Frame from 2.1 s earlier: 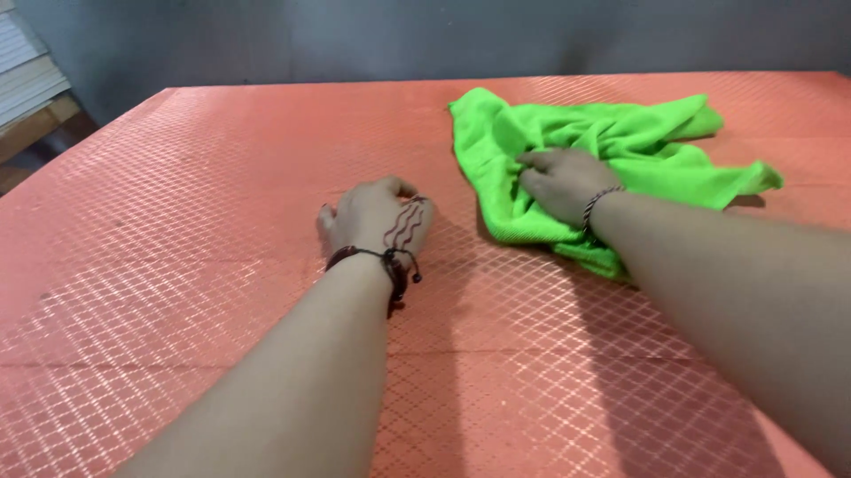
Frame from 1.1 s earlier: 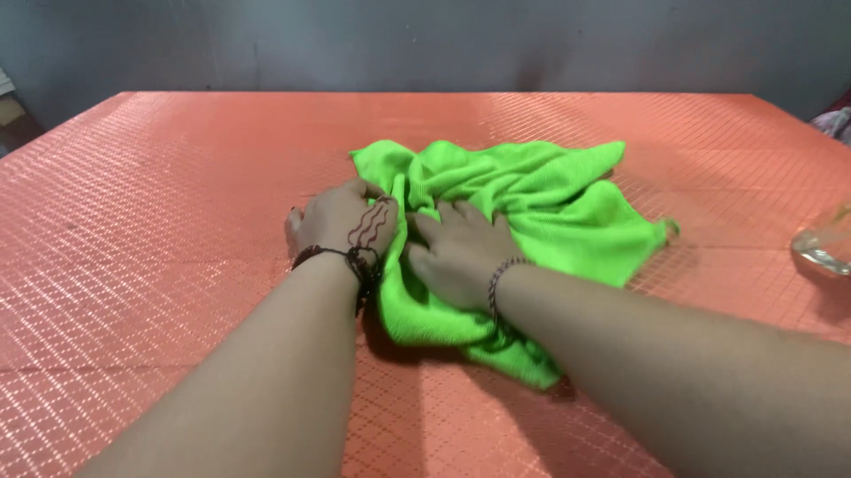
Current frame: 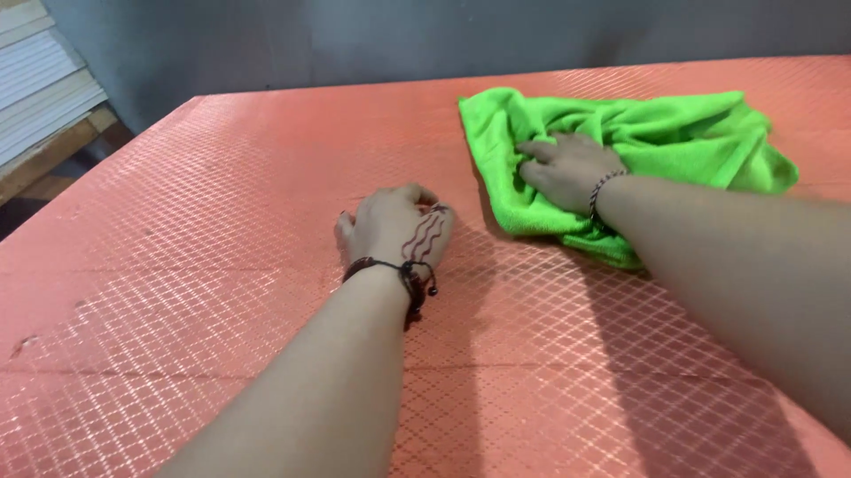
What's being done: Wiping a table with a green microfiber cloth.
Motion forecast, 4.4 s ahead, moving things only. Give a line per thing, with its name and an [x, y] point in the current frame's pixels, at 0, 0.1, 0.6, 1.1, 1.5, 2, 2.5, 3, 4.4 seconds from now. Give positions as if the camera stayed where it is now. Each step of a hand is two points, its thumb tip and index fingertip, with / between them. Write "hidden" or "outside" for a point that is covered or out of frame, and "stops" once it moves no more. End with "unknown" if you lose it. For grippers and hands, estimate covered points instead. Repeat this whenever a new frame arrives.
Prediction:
green microfiber cloth: [614, 162] [616, 168] [622, 223] [546, 242] [530, 196] [573, 163] [607, 198] [573, 268] [608, 163]
left hand: [441, 209]/[433, 206] [438, 207]/[432, 204] [432, 200]/[430, 198] [432, 201]/[425, 196] [437, 209]/[415, 189] [436, 215]/[425, 209] [428, 205]/[424, 199] stops
right hand: [521, 170]/[522, 143] [527, 175]/[527, 149] [525, 237]/[525, 198] [448, 267]/[440, 217] [445, 210]/[440, 192] [489, 173]/[483, 153] [534, 211]/[529, 179] [470, 281]/[474, 234] [537, 172]/[531, 152]

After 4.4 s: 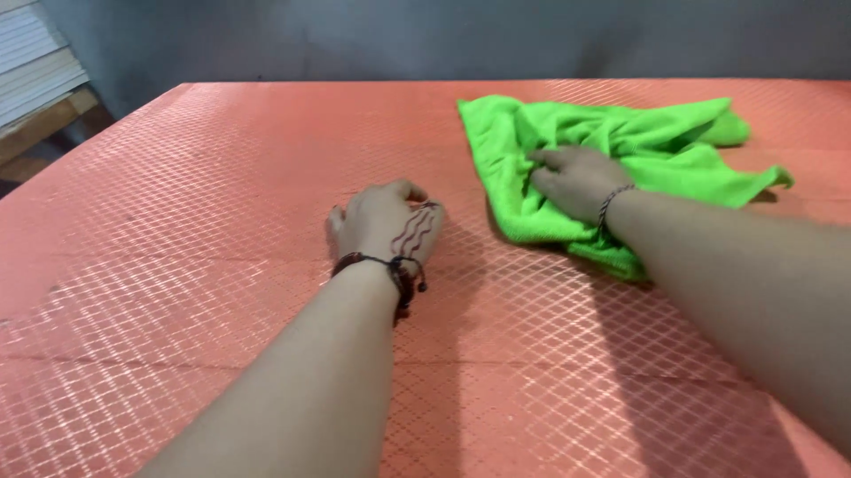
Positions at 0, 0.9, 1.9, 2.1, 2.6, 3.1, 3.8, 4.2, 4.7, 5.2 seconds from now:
green microfiber cloth: [605, 170] [563, 287] [509, 207] [520, 198] [527, 207] [567, 284] [499, 200] [505, 210] [517, 190] [547, 227]
left hand: [432, 204]/[423, 199] [430, 173]/[401, 164] [445, 210]/[407, 171] [440, 205]/[407, 172] [436, 233]/[435, 193] [499, 287]/[466, 280] [491, 223]/[469, 179] [483, 217]/[451, 179] [468, 217]/[428, 159] [518, 270]/[464, 201]
right hand: [536, 176]/[529, 155] [481, 327]/[457, 273] [499, 165]/[503, 147] [521, 165]/[534, 144] [545, 211]/[555, 178] [580, 295]/[559, 244] [512, 213]/[484, 191] [510, 226]/[504, 192] [595, 184]/[586, 155] [609, 247]/[605, 209]

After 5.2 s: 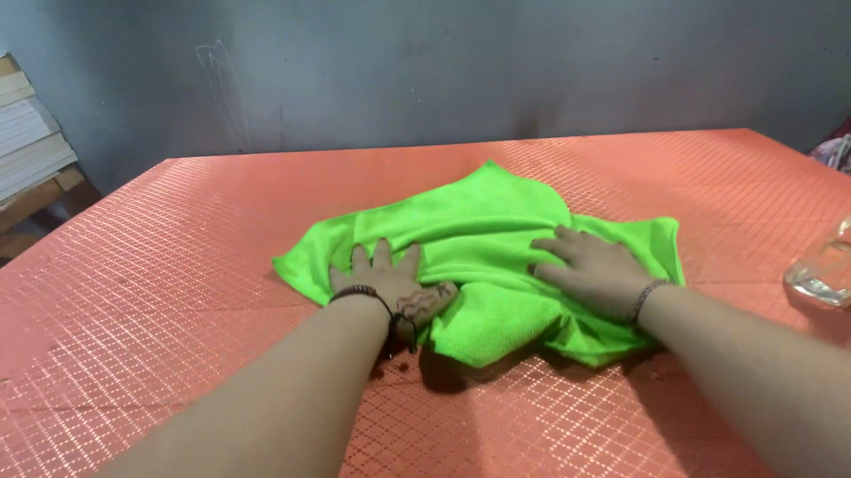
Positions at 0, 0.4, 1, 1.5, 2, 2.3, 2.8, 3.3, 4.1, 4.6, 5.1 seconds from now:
green microfiber cloth: [485, 259] [452, 300] [432, 242] [463, 235] [492, 274] [488, 313] [444, 257] [467, 245] [458, 296] [456, 244] [470, 240]
left hand: [457, 293]/[416, 241] [470, 339]/[431, 280] [442, 297]/[421, 244] [429, 268]/[399, 222] [477, 319]/[426, 260] [495, 369]/[437, 284] [465, 306]/[435, 244] [437, 278]/[397, 228] [452, 355]/[440, 298] [462, 289]/[443, 235] [446, 268]/[407, 224]
right hand: [537, 273]/[537, 242] [476, 322]/[463, 298] [453, 241]/[449, 215] [514, 236]/[524, 211] [535, 271]/[545, 239] [518, 285]/[530, 252] [446, 245]/[446, 222] [521, 246]/[519, 219] [451, 262]/[454, 248] [473, 229]/[471, 200] [515, 237]/[533, 208]

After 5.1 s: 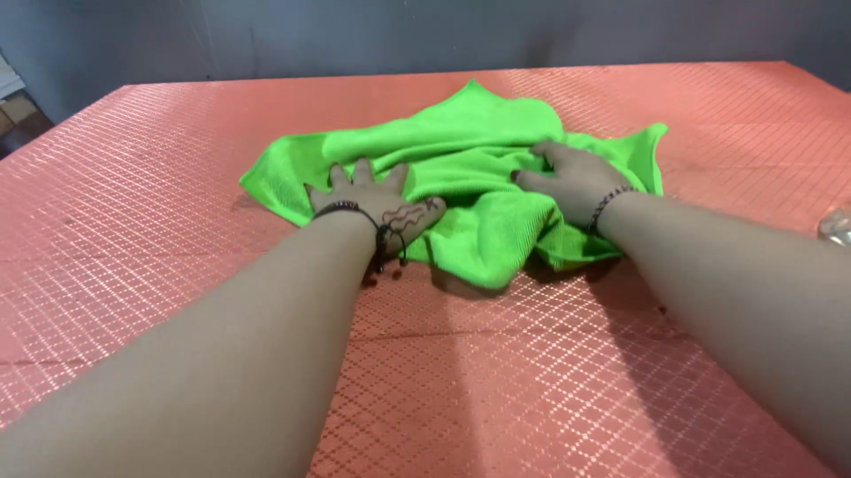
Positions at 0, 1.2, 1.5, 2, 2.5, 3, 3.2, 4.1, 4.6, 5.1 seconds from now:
green microfiber cloth: [468, 179] [455, 178] [491, 180] [501, 237] [462, 222] [455, 179] [469, 182] [505, 226] [463, 233] [455, 184]
left hand: [442, 208]/[400, 161] [460, 210]/[426, 161] [466, 207]/[418, 162] [487, 265]/[435, 202] [469, 259]/[447, 198] [460, 211]/[425, 164] [460, 213]/[422, 162] [461, 246]/[427, 192] [471, 285]/[442, 229] [462, 242]/[444, 182]
right hand: [517, 177]/[536, 147] [483, 158]/[488, 149] [543, 177]/[559, 145] [542, 220]/[561, 191] [455, 191]/[445, 168] [478, 160]/[479, 139] [511, 168]/[520, 142] [561, 218]/[563, 189] [455, 196]/[456, 170] [450, 151]/[447, 132]

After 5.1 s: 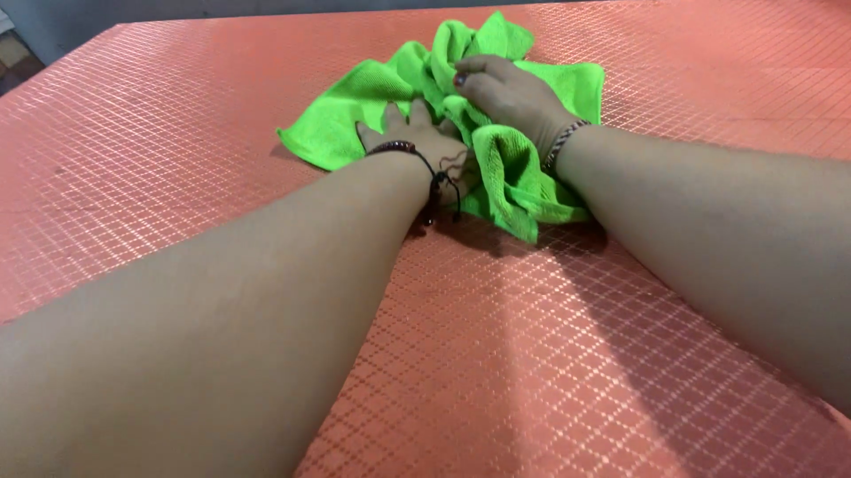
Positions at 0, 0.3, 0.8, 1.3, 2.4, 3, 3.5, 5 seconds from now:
green microfiber cloth: [465, 122] [459, 114] [494, 123] [502, 178] [472, 140] [490, 135] [506, 160] [466, 156]
left hand: [471, 180]/[454, 121] [463, 155]/[440, 95] [459, 147]/[414, 98] [468, 178]/[432, 180] [477, 126]/[456, 92] [457, 123]/[441, 94] [474, 137]/[454, 111] [488, 140]/[458, 123]
right hand: [462, 86]/[459, 68] [468, 67]/[472, 59] [557, 112]/[564, 80] [562, 163]/[559, 128] [514, 73]/[510, 45] [559, 104]/[560, 63] [567, 138]/[571, 95] [466, 87]/[466, 73]

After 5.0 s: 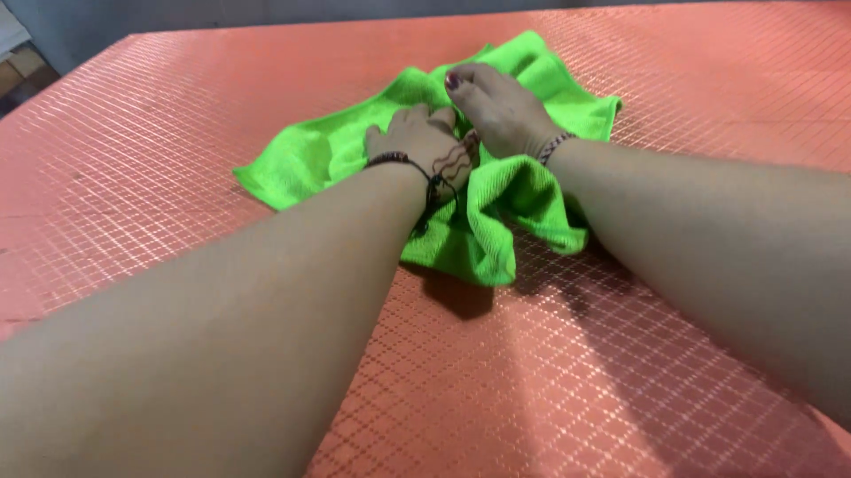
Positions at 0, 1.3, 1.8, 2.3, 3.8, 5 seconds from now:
green microfiber cloth: [455, 157] [496, 146] [502, 174] [468, 164] [471, 108] [495, 155]
left hand: [475, 140]/[446, 124] [457, 106]/[437, 102] [464, 133]/[444, 121] [479, 123]/[460, 138] [426, 80]/[414, 91] [493, 150]/[447, 120]
right hand: [453, 87]/[454, 71] [575, 85]/[588, 66] [555, 130]/[561, 105] [481, 107]/[468, 86] [543, 11]/[553, 24] [530, 91]/[526, 93]

